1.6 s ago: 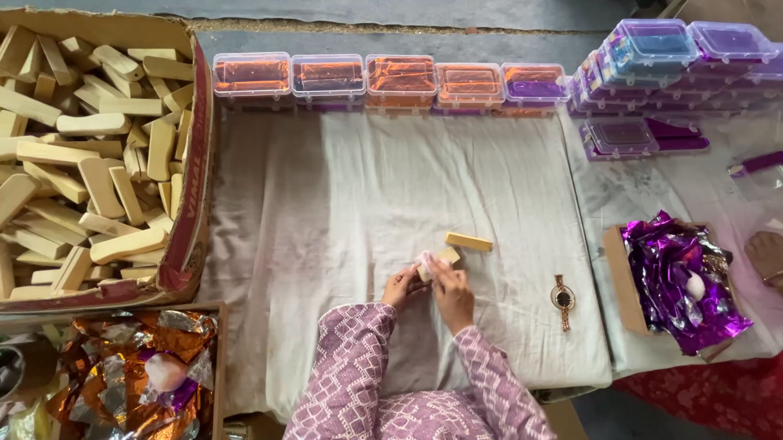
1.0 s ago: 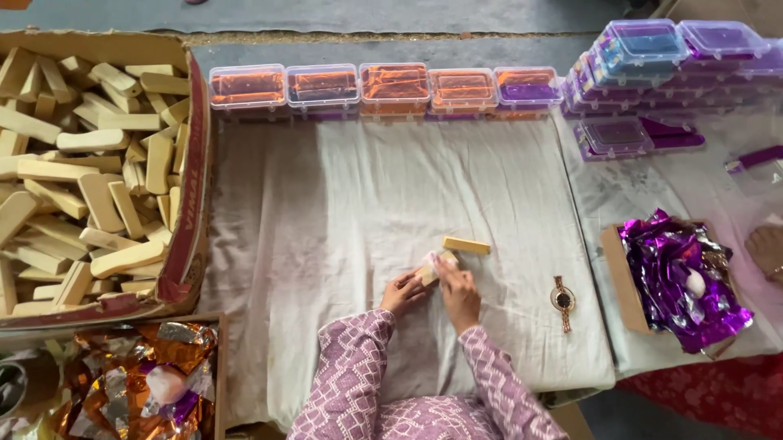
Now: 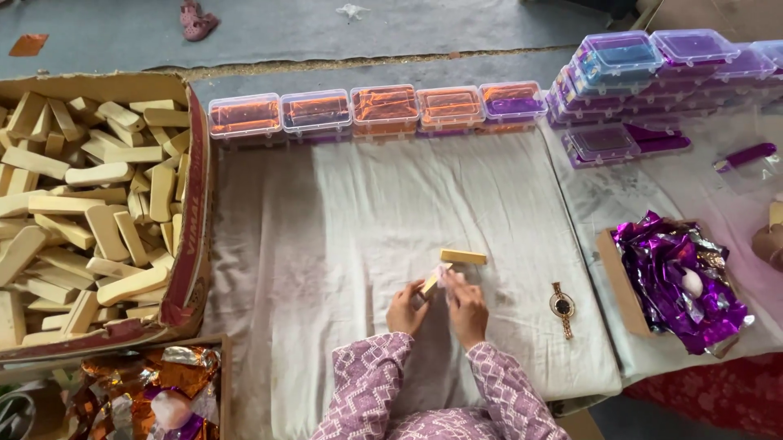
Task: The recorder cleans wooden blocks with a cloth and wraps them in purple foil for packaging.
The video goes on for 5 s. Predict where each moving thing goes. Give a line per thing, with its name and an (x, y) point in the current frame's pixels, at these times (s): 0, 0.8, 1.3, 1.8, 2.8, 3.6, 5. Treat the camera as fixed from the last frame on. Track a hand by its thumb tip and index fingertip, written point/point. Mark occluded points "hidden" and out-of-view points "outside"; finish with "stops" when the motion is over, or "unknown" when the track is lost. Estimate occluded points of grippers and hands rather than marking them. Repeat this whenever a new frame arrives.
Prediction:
pink cloth: (444, 275) (427, 279) (424, 285) (423, 279) (426, 279) (441, 283) (436, 283)
right hand: (447, 290)/(445, 273) (434, 295)/(428, 279) (431, 302)/(424, 286) (433, 299)/(424, 280) (438, 299)/(425, 280) (441, 301)/(435, 284) (444, 301)/(436, 281)

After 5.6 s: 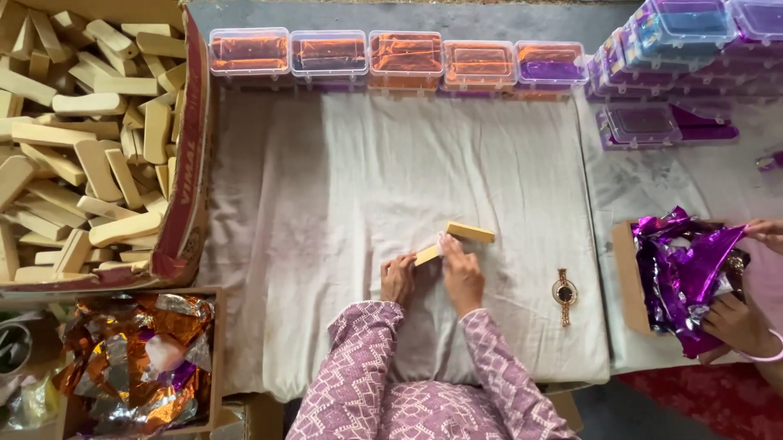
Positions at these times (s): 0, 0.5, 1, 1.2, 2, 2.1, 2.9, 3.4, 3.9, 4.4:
pink cloth: (444, 241) (446, 246) (445, 255) (440, 249) (441, 246) (422, 254) (448, 243) (441, 256) (438, 249) (447, 244)
right hand: (448, 258)/(443, 235) (452, 268)/(444, 241) (450, 265)/(442, 245) (443, 268)/(437, 242) (441, 265)/(435, 241) (427, 275)/(421, 250) (450, 263)/(443, 239) (450, 276)/(442, 253) (441, 269)/(436, 245) (454, 261)/(446, 242)

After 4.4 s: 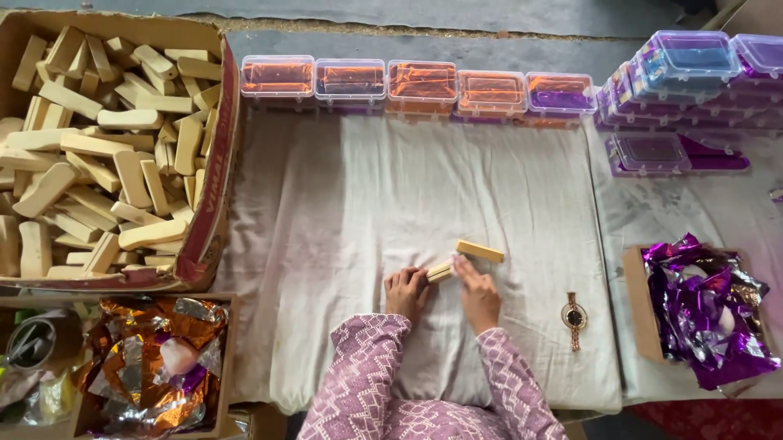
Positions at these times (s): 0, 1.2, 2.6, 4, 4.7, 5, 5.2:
pink cloth: (455, 263) (451, 266) (451, 264) (431, 271) (429, 274) (444, 268) (431, 277)
right hand: (463, 280)/(455, 261) (460, 287)/(446, 263) (458, 285)/(447, 262) (445, 291)/(432, 269) (436, 294)/(428, 269) (452, 288)/(442, 263) (445, 298)/(430, 273)

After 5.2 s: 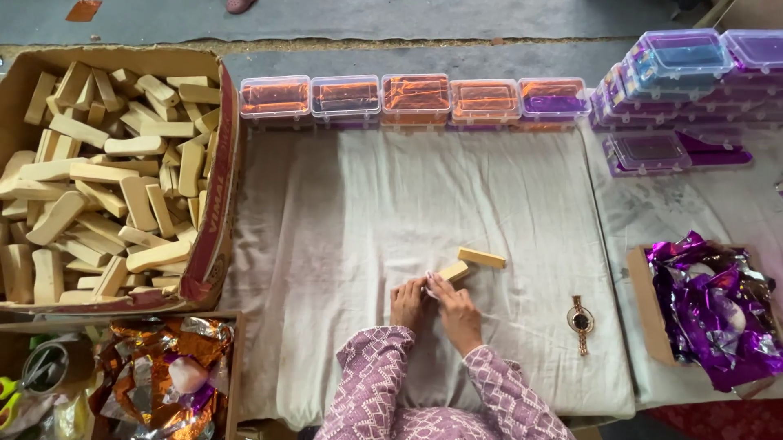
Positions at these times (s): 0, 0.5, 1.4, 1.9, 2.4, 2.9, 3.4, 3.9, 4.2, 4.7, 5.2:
pale wooden block: (448, 275) (444, 276) (448, 280) (445, 281) (447, 287) (430, 293) (442, 288) (442, 288) (442, 288) (444, 289) (435, 281)
pink cloth: (431, 282) (440, 273) (438, 288) (468, 267) (455, 281) (452, 283) (399, 310) (260, 246) (281, 253) stops
left hand: (428, 293)/(423, 276) (433, 294)/(424, 276) (430, 292)/(426, 272) (423, 288)/(423, 277) (433, 299)/(433, 286) (418, 297)/(418, 282) (410, 329)/(403, 298) (298, 269)/(259, 259) (422, 303)/(416, 280) (431, 294)/(423, 273) (429, 291)/(417, 265)
right hand: (446, 303)/(430, 279) (450, 292)/(442, 271) (443, 309)/(432, 287) (466, 279)/(467, 258) (464, 298)/(456, 276) (457, 305)/(453, 277) (406, 314)/(403, 304) (453, 307)/(454, 292) (483, 268)/(488, 248) (486, 260)/(484, 250) (484, 269)/(489, 249)

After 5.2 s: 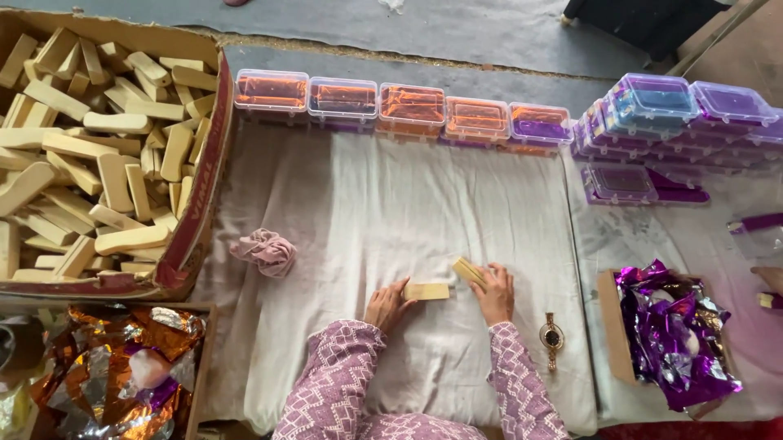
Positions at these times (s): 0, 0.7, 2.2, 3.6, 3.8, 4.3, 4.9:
pale wooden block: (427, 291) (420, 290) (425, 293) (424, 309) (434, 292) (442, 278) (442, 278)
pale wooden block: (471, 273) (421, 281) (426, 285) (425, 301) (433, 283) (440, 272) (440, 272)
left hand: (413, 301)/(404, 275) (410, 302)/(403, 274) (408, 300)/(399, 282) (420, 309)/(401, 280) (396, 326)/(378, 299) (110, 438)/(118, 436) (187, 376)/(160, 383)
right hand: (470, 283)/(476, 264) (430, 297)/(426, 279) (445, 304)/(444, 283) (445, 311)/(456, 270) (452, 299)/(461, 259) (452, 289)/(463, 253) (454, 288)/(465, 252)

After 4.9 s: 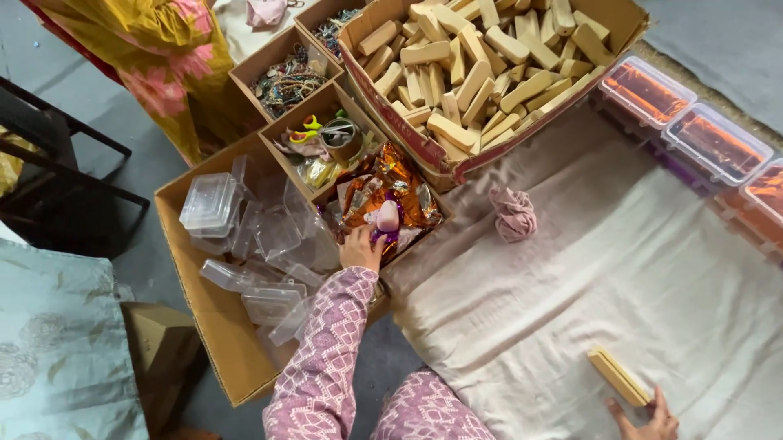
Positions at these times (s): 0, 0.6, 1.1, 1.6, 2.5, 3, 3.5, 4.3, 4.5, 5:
purple foil sheet: (387, 232) (387, 232) (387, 232) (397, 220) (411, 221) (443, 236) (502, 292) (551, 373) (550, 380) (571, 411)
left hand: (385, 236)/(372, 225) (403, 225)/(384, 197) (386, 224)/(378, 204) (387, 218)/(372, 196) (396, 218)/(380, 197) (403, 227)/(396, 197) (408, 230)/(409, 205) (564, 353)/(580, 319) (551, 344)/(573, 305) (512, 378)/(537, 368)
right hand: (606, 401)/(656, 391) (592, 374)/(616, 372) (399, 241)/(403, 223) (402, 236)/(408, 224) (421, 226)/(434, 213) (457, 251)/(463, 242) (510, 317)/(506, 309) (573, 390)/(578, 377) (599, 409)/(601, 392) (627, 437)/(624, 418)

